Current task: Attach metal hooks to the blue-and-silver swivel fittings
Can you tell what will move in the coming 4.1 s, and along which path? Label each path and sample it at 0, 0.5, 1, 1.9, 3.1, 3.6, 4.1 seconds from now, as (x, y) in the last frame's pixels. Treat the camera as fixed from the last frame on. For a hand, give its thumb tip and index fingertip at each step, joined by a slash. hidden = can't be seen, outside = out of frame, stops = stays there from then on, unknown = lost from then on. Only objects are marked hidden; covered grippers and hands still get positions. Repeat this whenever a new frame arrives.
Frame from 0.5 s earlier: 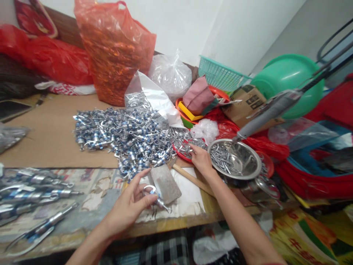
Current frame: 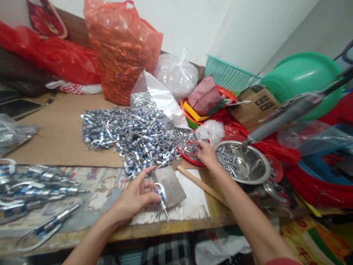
small wooden-handled hammer: (200, 183) (200, 183) (200, 183) (203, 187) (205, 195) (208, 199) (208, 199)
blue-and-silver swivel fitting with hook: hidden hidden hidden hidden hidden (124, 165) (124, 175)
right hand: (197, 150)/(192, 143) (167, 189)/(160, 189) (168, 206)/(161, 204) (192, 181)/(192, 177) (196, 185)/(194, 176) (195, 153)/(195, 148) (187, 152)/(187, 153)

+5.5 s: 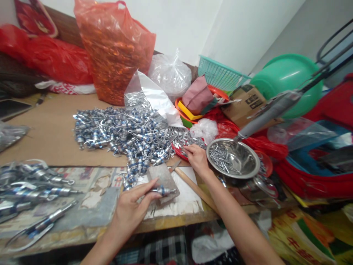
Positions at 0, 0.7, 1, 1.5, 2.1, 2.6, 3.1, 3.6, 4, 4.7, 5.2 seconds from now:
small wooden-handled hammer: (196, 189) (196, 189) (196, 189) (196, 189) (196, 189) (196, 189) (196, 189) (196, 189) (198, 193) (200, 209) (195, 186)
blue-and-silver swivel fitting with hook: (161, 191) (158, 192) (158, 192) (159, 194) (154, 202) (155, 196) stops
left hand: (155, 192)/(159, 180) (154, 192)/(158, 182) (155, 193)/(160, 188) (155, 193)/(157, 194) (156, 202)/(151, 181) (158, 188)/(152, 164) (153, 189)/(148, 163) (153, 189)/(148, 164) (153, 190)/(148, 163) (154, 189)/(149, 164) (155, 190)/(155, 184)
right hand: (186, 149)/(182, 148) (163, 187)/(162, 190) (163, 190)/(162, 194) (171, 205)/(160, 201) (161, 209)/(155, 206) (169, 175)/(166, 175) (169, 182)/(159, 183) (167, 204)/(153, 192) (188, 185)/(187, 180) (189, 199)/(180, 183) (185, 152)/(182, 151)

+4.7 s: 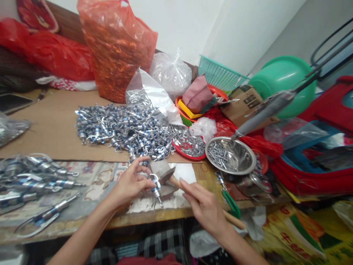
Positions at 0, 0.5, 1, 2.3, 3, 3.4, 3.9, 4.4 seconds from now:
small wooden-handled hammer: (200, 200) (194, 179) stops
left hand: (155, 182)/(151, 159) (157, 183)/(157, 178) (157, 186)/(158, 184) (156, 189)/(157, 192) (157, 185)/(149, 167) (156, 182)/(152, 160) stops
right hand: (189, 192)/(180, 177) (185, 149)/(182, 148) (178, 150)/(174, 151) (170, 198)/(159, 194) (182, 160)/(175, 157) (188, 150)/(183, 148) (172, 169)/(167, 168) (163, 182)/(154, 184)

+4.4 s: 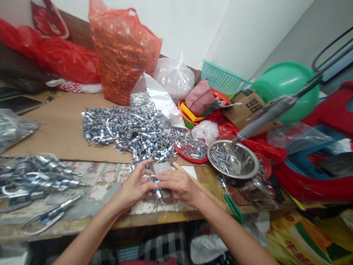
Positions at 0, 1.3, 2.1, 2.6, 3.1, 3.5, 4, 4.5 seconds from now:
small wooden-handled hammer: (197, 184) (207, 201) (197, 181) stops
blue-and-silver swivel fitting with hook: (158, 192) (157, 190) (161, 189) (164, 189) (160, 188) (162, 189) stops
left hand: (158, 184)/(154, 162) (157, 184)/(153, 161) (161, 186)/(159, 186) (161, 189)/(164, 188) (160, 190)/(162, 183) (162, 192)/(166, 195) (161, 193)/(165, 187) (161, 187)/(162, 192)
right hand: (166, 184)/(157, 186) (199, 204)/(190, 187) (192, 154)/(190, 152) (195, 150)/(192, 151) (165, 188)/(160, 191) (167, 191)/(162, 194) (167, 190)/(163, 187) (175, 198)/(163, 196)

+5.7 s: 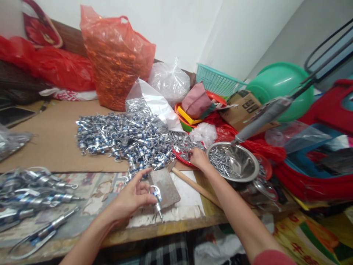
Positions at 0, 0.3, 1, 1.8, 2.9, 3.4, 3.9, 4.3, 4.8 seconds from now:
small wooden-handled hammer: (196, 187) (196, 187) (196, 187) (196, 187) (205, 225) (204, 197) (199, 193) (204, 197) (204, 197)
blue-and-silver swivel fitting with hook: (157, 203) (157, 203) (156, 202) (157, 202) (157, 203) (123, 189) hidden hidden hidden
blue-and-silver swivel fitting with hook: hidden hidden hidden hidden hidden hidden (129, 195) (130, 197) (148, 187)
left hand: (157, 197)/(152, 170) (156, 197)/(152, 170) (156, 195)/(153, 173) (156, 196)/(154, 174) (157, 196)/(153, 172) (123, 181)/(115, 161) (111, 190)/(116, 185) (125, 200)/(133, 198) (152, 188)/(149, 183)
right hand: (191, 157)/(188, 155) (188, 160)/(185, 156) (170, 195)/(161, 196) (160, 193)/(154, 192) (193, 215)/(180, 195) (194, 192)/(193, 178) (191, 178)/(188, 175) (182, 153)/(183, 148) (187, 155)/(186, 153)

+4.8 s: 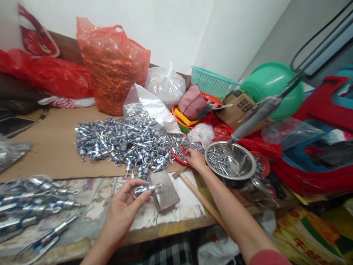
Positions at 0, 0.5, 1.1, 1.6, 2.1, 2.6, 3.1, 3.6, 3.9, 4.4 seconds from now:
blue-and-silver swivel fitting with hook: (147, 189) (158, 195) (161, 194) (165, 194) (164, 194) (164, 194) (165, 194) (165, 197) (159, 198) (161, 199)
left hand: (151, 190)/(148, 185) (159, 195)/(159, 193) (158, 195)/(158, 191) (160, 192)/(158, 189) (161, 190)/(158, 187) (160, 191)/(156, 187) (162, 192)/(158, 192) (158, 198)/(159, 193) (158, 199)/(156, 183) (159, 201)/(163, 197)
right hand: (185, 156)/(185, 154) (181, 152)/(181, 149) (179, 152)/(180, 150) (193, 153)/(189, 151) (175, 146)/(176, 144) (202, 145)/(197, 150) (184, 155)/(183, 154) (176, 173)/(173, 170) (166, 196)/(163, 189) (167, 197)/(166, 186)

